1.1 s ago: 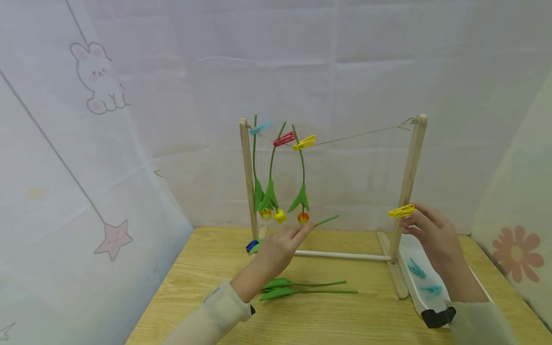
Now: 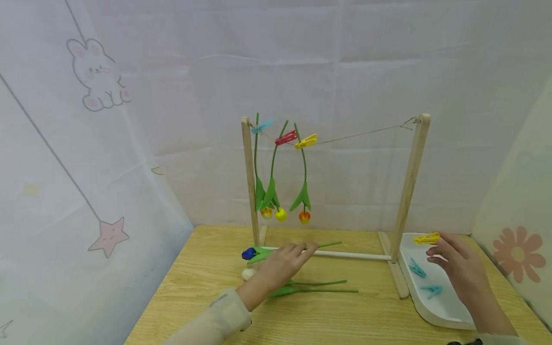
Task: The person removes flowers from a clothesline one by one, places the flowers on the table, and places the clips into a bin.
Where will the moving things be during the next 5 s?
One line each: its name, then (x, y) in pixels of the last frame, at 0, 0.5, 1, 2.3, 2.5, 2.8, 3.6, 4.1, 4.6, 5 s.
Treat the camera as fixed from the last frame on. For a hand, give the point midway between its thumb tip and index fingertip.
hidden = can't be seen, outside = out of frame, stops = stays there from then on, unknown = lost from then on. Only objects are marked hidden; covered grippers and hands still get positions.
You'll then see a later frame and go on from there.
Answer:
blue tulip: (274, 252) (273, 255) (274, 259) (279, 262) (279, 262) (284, 265) stops
yellow clothespin: (427, 239) (438, 248) (445, 253) (452, 259) (453, 260) (435, 274) stops
left hand: (300, 252) (301, 257) (301, 262) (301, 264) (302, 266) (303, 268) (299, 236) (291, 203) (286, 186) (287, 177)
right hand: (428, 239) (440, 249) (447, 253) (449, 260) (448, 257) (449, 258) (432, 239) (412, 215) (384, 184) (368, 160)

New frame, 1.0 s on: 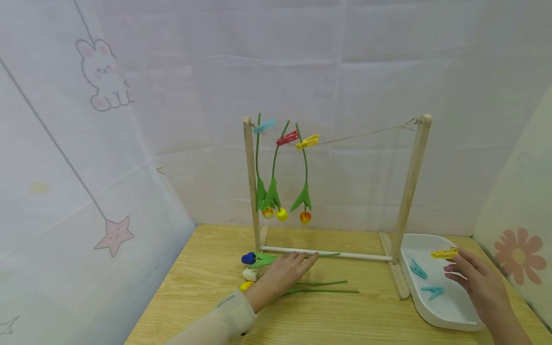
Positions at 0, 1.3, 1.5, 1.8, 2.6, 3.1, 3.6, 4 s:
blue tulip: (274, 258) (279, 261) (280, 261) (285, 265) stops
yellow clothespin: (445, 254) (452, 260) (453, 261) (435, 274) stops
left hand: (302, 262) (302, 264) (303, 266) (303, 268) (300, 236) (292, 203) (288, 186) (288, 177)
right hand: (448, 254) (450, 261) (449, 258) (450, 259) (433, 240) (412, 216) (385, 184) (369, 161)

